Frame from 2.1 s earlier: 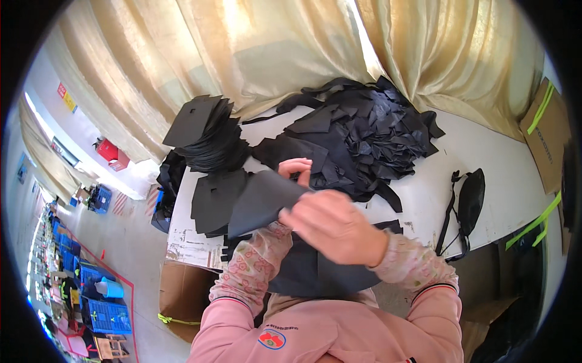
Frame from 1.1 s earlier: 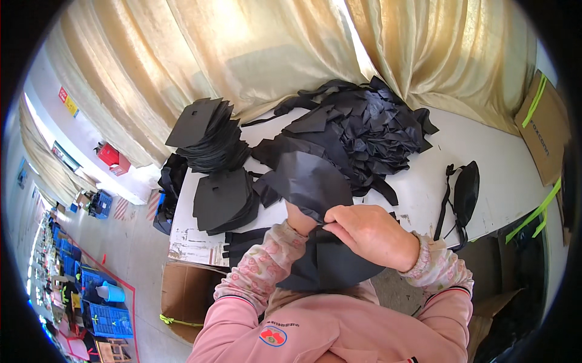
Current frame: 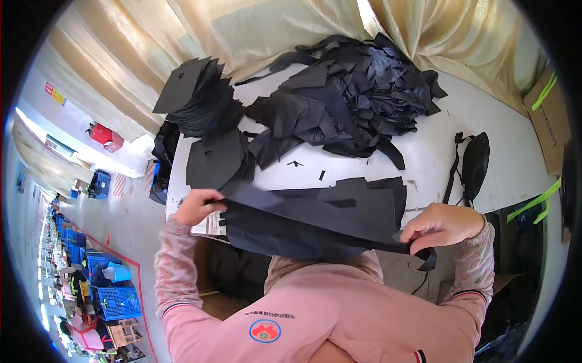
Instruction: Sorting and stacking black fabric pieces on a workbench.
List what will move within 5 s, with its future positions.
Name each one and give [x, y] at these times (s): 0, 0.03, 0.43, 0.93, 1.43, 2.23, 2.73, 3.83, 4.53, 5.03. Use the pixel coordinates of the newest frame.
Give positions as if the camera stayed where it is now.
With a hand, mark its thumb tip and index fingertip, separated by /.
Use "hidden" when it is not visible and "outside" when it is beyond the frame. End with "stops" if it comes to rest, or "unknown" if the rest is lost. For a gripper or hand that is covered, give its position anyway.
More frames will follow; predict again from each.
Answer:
black fabric piece with strap: [309, 216] [307, 228] [307, 229] [305, 228] [301, 236] [293, 236] stops
stiff black slotted panel: [215, 160] [215, 160] [215, 160] [215, 160] [215, 160] [248, 155] [308, 204] [354, 221] stops
left hand: [224, 209]/[224, 201] [220, 217]/[219, 211] [240, 222]/[234, 222] [234, 220]/[229, 216] [278, 212]/[278, 212] [230, 190]/[231, 176] [287, 212]/[287, 186] [175, 201]/[175, 200] [338, 207]/[349, 194] [337, 212]/[358, 194]
right hand: [410, 248]/[403, 238] [412, 253]/[404, 244] [380, 202]/[378, 194] [353, 241]/[343, 211] [288, 215]/[277, 194] [297, 170]/[301, 170] [297, 189]/[294, 184] [359, 197]/[353, 182] [361, 208]/[351, 183] [359, 209]/[351, 185]

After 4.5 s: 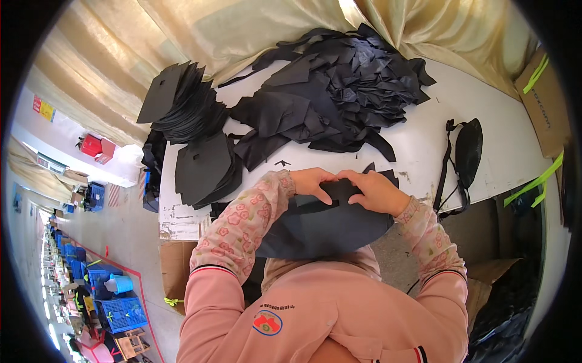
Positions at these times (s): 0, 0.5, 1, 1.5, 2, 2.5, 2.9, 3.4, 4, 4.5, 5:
black fabric piece with strap: [280, 113] [280, 113] [280, 113] [280, 113] [281, 115] [273, 109] [275, 104] [258, 119] [264, 148] [263, 158] [271, 242]
left hand: [331, 204]/[341, 190] [330, 209]/[351, 189] [332, 212]/[350, 193] [343, 198]/[348, 171] [345, 251]/[356, 221] [305, 136]/[300, 120] [290, 115]/[287, 111] [258, 120]/[246, 105] [286, 137]/[272, 103] [261, 147]/[257, 131] [193, 219]/[193, 212]
right hand: [353, 204]/[342, 179] [352, 205]/[343, 181] [355, 203]/[347, 183] [360, 196]/[357, 175] [319, 148]/[318, 137] [305, 170]/[304, 161] [325, 166]/[323, 153] [277, 121]/[269, 88] [303, 111]/[305, 103] [367, 158]/[368, 159] [417, 255]/[419, 245]

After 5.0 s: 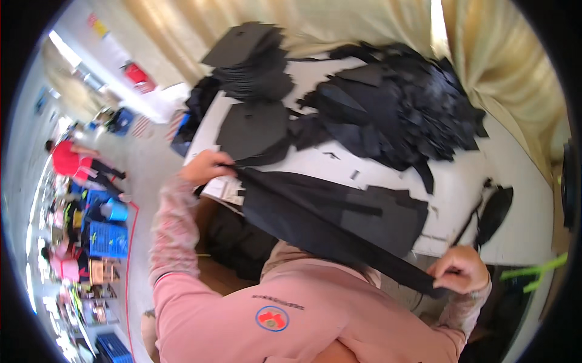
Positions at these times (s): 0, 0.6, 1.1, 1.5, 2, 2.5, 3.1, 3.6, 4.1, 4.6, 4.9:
black fabric piece with strap: [318, 229] [341, 220] [327, 215] [318, 216] [353, 225] stops
stiff black slotted panel: [252, 130] [252, 130] [252, 130] [252, 130] [262, 117] [342, 178] [344, 204] [384, 229] [384, 234] [386, 235] [397, 232]
left hand: [230, 176]/[231, 170] [271, 190]/[255, 182] [242, 183]/[239, 181] [323, 175]/[316, 163] [260, 142]/[261, 127] [294, 201]/[308, 184] [325, 190]/[325, 183] [215, 175]/[211, 170] [367, 216]/[381, 206] [367, 216]/[385, 211] [376, 219]/[393, 197]
right hand: [433, 287]/[438, 279] [411, 223]/[418, 209] [371, 250]/[370, 220] [326, 196]/[321, 177] [342, 191]/[340, 191] [351, 170]/[352, 171] [347, 209]/[334, 198] [390, 216]/[387, 197] [383, 225]/[383, 194] [386, 223]/[386, 199] [394, 212]/[399, 193]

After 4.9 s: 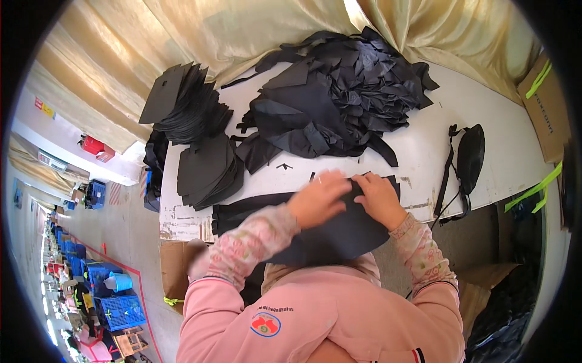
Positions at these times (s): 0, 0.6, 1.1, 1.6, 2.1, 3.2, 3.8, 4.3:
black fabric piece with strap: [296, 134] [282, 152] [284, 158] [275, 153] [292, 257] [289, 232] [282, 247] [282, 247]
stiff black slotted panel: [347, 227] [339, 235] [339, 235] [339, 235] [339, 235] hidden hidden hidden
left hand: [342, 212]/[350, 185] [295, 181]/[287, 167] [291, 163]/[290, 139] [212, 156]/[211, 135] [200, 245]/[202, 241] [214, 217]/[216, 209] [214, 189]/[200, 176] [209, 186]/[205, 175]
right hand: [360, 198]/[356, 178] [301, 180]/[296, 167] [302, 162]/[299, 149] [351, 166]/[351, 157] [390, 267]/[390, 255] [342, 235]/[330, 210] [314, 212]/[313, 213] [314, 213]/[309, 214]

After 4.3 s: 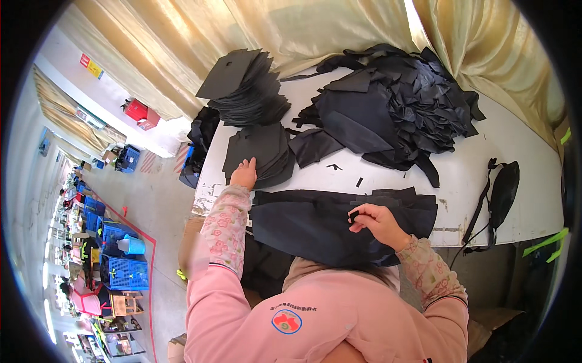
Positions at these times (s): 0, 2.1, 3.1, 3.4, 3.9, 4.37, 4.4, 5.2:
stiff black slotted panel: [255, 150] [346, 218] [375, 234] [374, 237] [374, 239] [373, 232] [374, 232] [380, 236]
left hand: [254, 172]/[253, 161] [333, 206]/[335, 199] [347, 210]/[350, 194] [371, 226]/[380, 219] [374, 228]/[385, 220] [382, 200]/[385, 191] [382, 194]/[383, 185] [356, 170]/[358, 146]
right hand: [358, 218]/[352, 217] [355, 208]/[350, 212] [394, 226]/[391, 201] [390, 229]/[389, 205] [391, 227]/[391, 206] [395, 224]/[398, 200] [396, 224]/[400, 199] [381, 166]/[385, 157]

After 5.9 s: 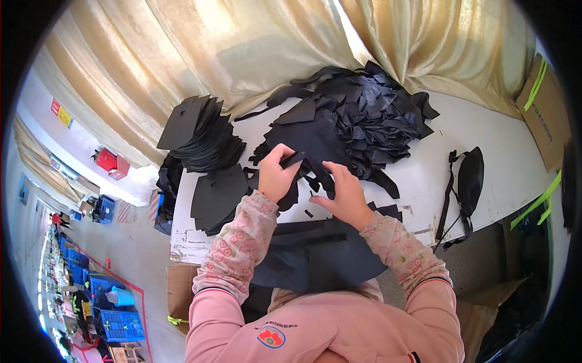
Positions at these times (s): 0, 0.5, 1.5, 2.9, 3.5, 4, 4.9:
black fabric piece with strap: [298, 172] [279, 189] [308, 271] [287, 261] stops
stiff black slotted panel: [219, 194] [219, 194] [219, 194] [220, 195] [254, 184] [314, 227] [355, 252]
left hand: [300, 161]/[295, 159] [331, 207]/[328, 180] [224, 257]/[217, 255] [235, 216]/[223, 198] [235, 213]/[236, 198] [282, 246]/[281, 216] [187, 226]/[189, 226]
right hand: [317, 197]/[327, 163] [339, 194]/[337, 184] [375, 261]/[374, 250] [301, 233]/[296, 233] [301, 205]/[304, 205] [303, 218]/[298, 214] [364, 233]/[358, 219]

